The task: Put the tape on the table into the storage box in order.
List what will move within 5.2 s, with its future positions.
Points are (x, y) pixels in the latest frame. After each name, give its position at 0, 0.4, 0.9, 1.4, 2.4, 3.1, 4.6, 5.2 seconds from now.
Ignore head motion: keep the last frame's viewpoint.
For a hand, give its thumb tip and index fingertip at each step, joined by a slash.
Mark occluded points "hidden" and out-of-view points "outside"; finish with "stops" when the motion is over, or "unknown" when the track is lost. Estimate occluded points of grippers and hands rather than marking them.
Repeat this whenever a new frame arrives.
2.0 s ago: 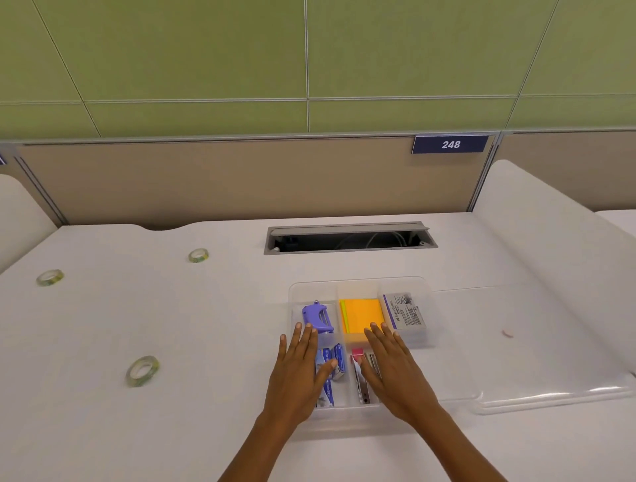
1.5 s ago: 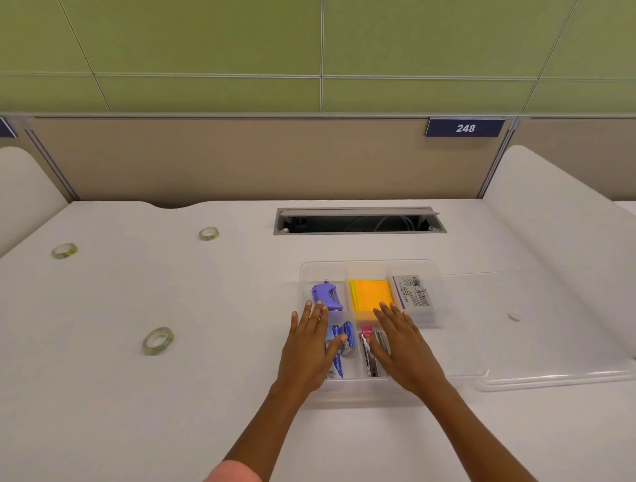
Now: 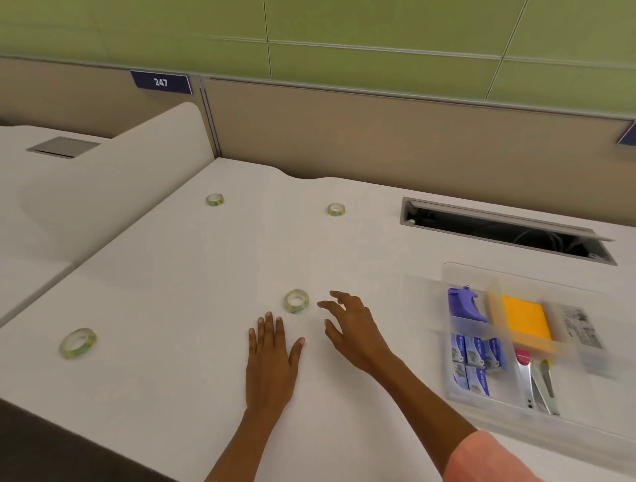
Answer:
small clear tape roll: (296, 300) (296, 300) (328, 332) (423, 318) (597, 368) (589, 381) (580, 375) (580, 375)
left hand: (298, 342)/(274, 313) (298, 340)/(275, 312) (306, 343)/(283, 314) (409, 331)/(389, 297) (463, 354)/(456, 321) (463, 354)/(451, 319) (333, 274)/(317, 258) (332, 273)/(312, 256)
right hand: (325, 319)/(319, 299) (306, 322)/(305, 300) (330, 342)/(335, 331) (424, 330)/(438, 301) (584, 379)/(607, 362) (585, 388)/(588, 370) (393, 254)/(387, 243) (341, 231)/(340, 221)

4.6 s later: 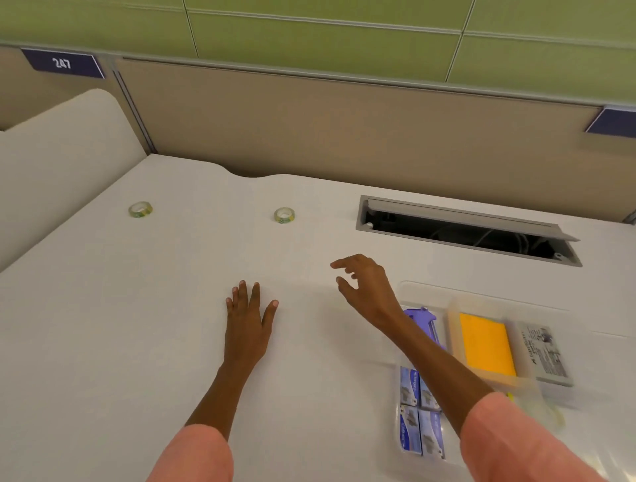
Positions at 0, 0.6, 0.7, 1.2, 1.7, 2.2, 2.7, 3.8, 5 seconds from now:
small clear tape roll: (284, 215) (284, 215) (283, 214) (294, 253) (327, 306) (501, 350) (563, 429) (563, 445) (560, 458)
left hand: (272, 302)/(254, 282) (272, 300)/(249, 279) (272, 301)/(249, 279) (271, 300)/(250, 280) (291, 325)/(275, 301) (431, 395)/(399, 339) (414, 387)/(394, 346) (424, 395)/(403, 350) (207, 350)/(186, 325)
right hand: (338, 278)/(332, 264) (286, 243)/(286, 231) (279, 241)/(284, 232) (284, 264)/(291, 241) (316, 314)/(323, 285) (502, 373)/(519, 335) (553, 449)/(567, 410) (561, 465)/(568, 440) (296, 361)/(286, 346)

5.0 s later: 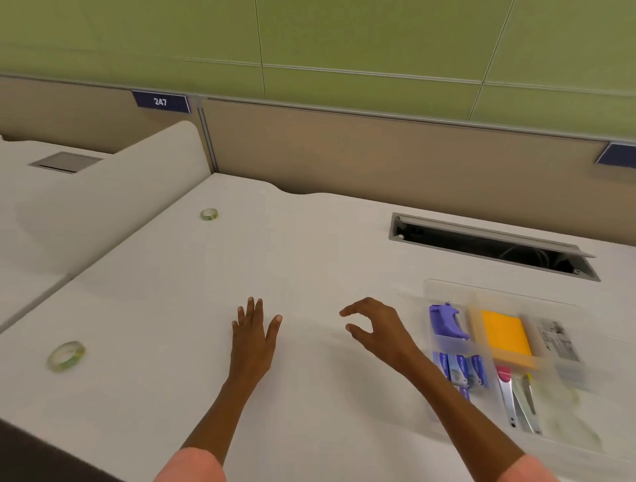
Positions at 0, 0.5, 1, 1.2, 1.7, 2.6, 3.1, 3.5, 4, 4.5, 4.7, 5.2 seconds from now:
small clear tape roll: (209, 214) (209, 214) (209, 214) (209, 214) (213, 217) (314, 262) (535, 315) (589, 387) (593, 401) stops
left hand: (273, 316)/(255, 297) (208, 283)/(191, 269) (205, 274)/(186, 262) (204, 273)/(184, 261) (204, 272)/(184, 261) (259, 288)/(245, 275) (434, 312)/(419, 284) (470, 354)/(445, 322) (458, 353)/(442, 320) (459, 354)/(442, 321) (460, 353)/(442, 321) (433, 344)/(417, 320)
right hand: (346, 324)/(338, 313) (275, 289)/(267, 280) (232, 244)/(227, 226) (218, 235)/(213, 214) (208, 233)/(212, 217) (314, 273)/(318, 246) (526, 330)/(537, 302) (583, 405)/(590, 372) (583, 413)/(590, 381) (579, 413)/(591, 381) (579, 410)/(575, 381) (570, 385)/(559, 359)

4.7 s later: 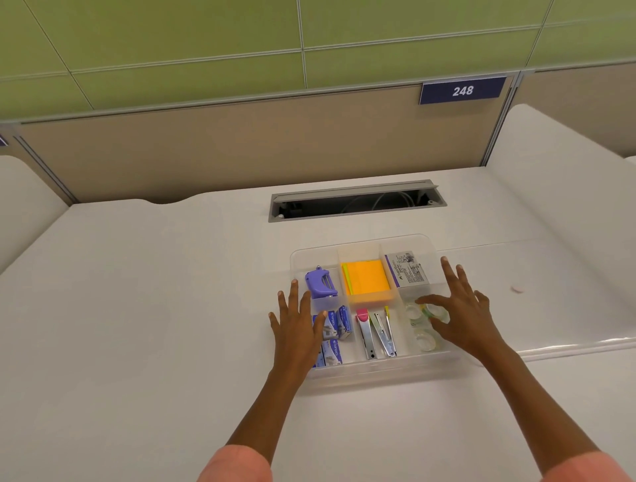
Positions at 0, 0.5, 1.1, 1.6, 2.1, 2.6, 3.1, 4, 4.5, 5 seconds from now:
small clear tape roll: outside outside outside outside outside outside (104, 351) (447, 307) (445, 330) (443, 342)
left hand: (324, 311)/(307, 286) (292, 313)/(280, 295) (124, 390)/(107, 373) (18, 451)/outside (22, 450)/outside (23, 447)/outside (27, 451)/outside (279, 311)/(267, 288) (417, 309)/(418, 298) (430, 318)/(428, 314)
right hand: (424, 322)/(419, 300) (406, 306)/(396, 287) (204, 337)/(189, 325) (28, 398)/(8, 392) outside outside (103, 362)/(107, 350) (429, 318)/(440, 293) (434, 341)/(444, 318) (438, 317)/(428, 314)

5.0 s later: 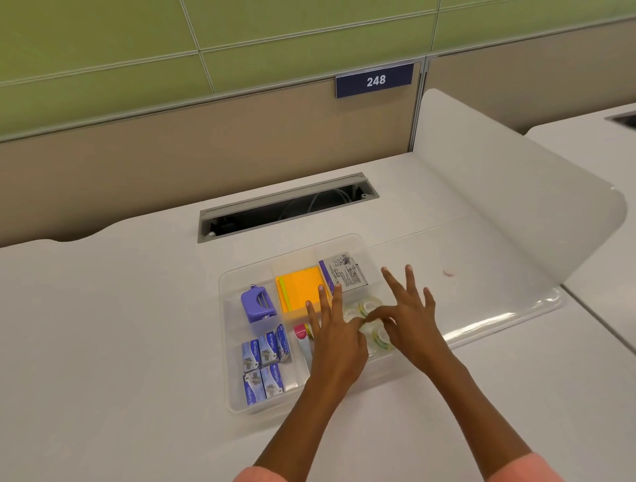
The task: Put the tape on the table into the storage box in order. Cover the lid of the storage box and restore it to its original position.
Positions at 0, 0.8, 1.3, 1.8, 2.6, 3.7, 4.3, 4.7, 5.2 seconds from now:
clear plastic lid with red dot: (457, 278) (457, 278) (457, 278) (458, 278) (455, 276) (304, 246) (312, 301) (313, 307) (313, 309)
left hand: (366, 322)/(366, 317) (364, 325)/(366, 330) (360, 326)/(364, 328) (331, 314)/(340, 298) (267, 335)/(255, 306) (202, 310)/(207, 304) (221, 381)/(216, 368) (221, 393)/(217, 380) (222, 391)/(216, 372)
right hand: (375, 319)/(365, 317) (381, 320)/(366, 321) (395, 307)/(389, 296) (407, 346)/(421, 334) (437, 303)/(442, 302) (390, 283)/(397, 272) (404, 333)/(410, 323) (411, 345)/(409, 335) (402, 345)/(410, 329)

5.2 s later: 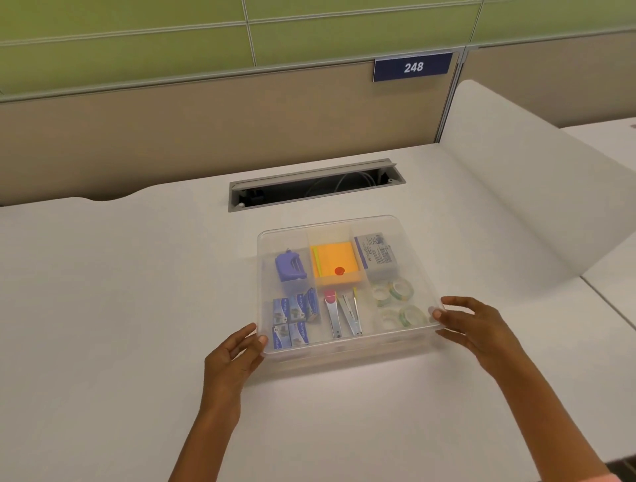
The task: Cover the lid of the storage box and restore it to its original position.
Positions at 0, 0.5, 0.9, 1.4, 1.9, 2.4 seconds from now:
left hand: (263, 339)/(256, 323) (292, 250)/(273, 234) (301, 242)/(278, 225) (299, 246)/(278, 226) (281, 257)/(262, 240) (277, 282)/(258, 262)
right hand: (433, 311)/(438, 300) (367, 241)/(376, 214) (361, 237)/(367, 213) (361, 237)/(367, 212) (373, 243)/(383, 221) (381, 265)/(387, 244)

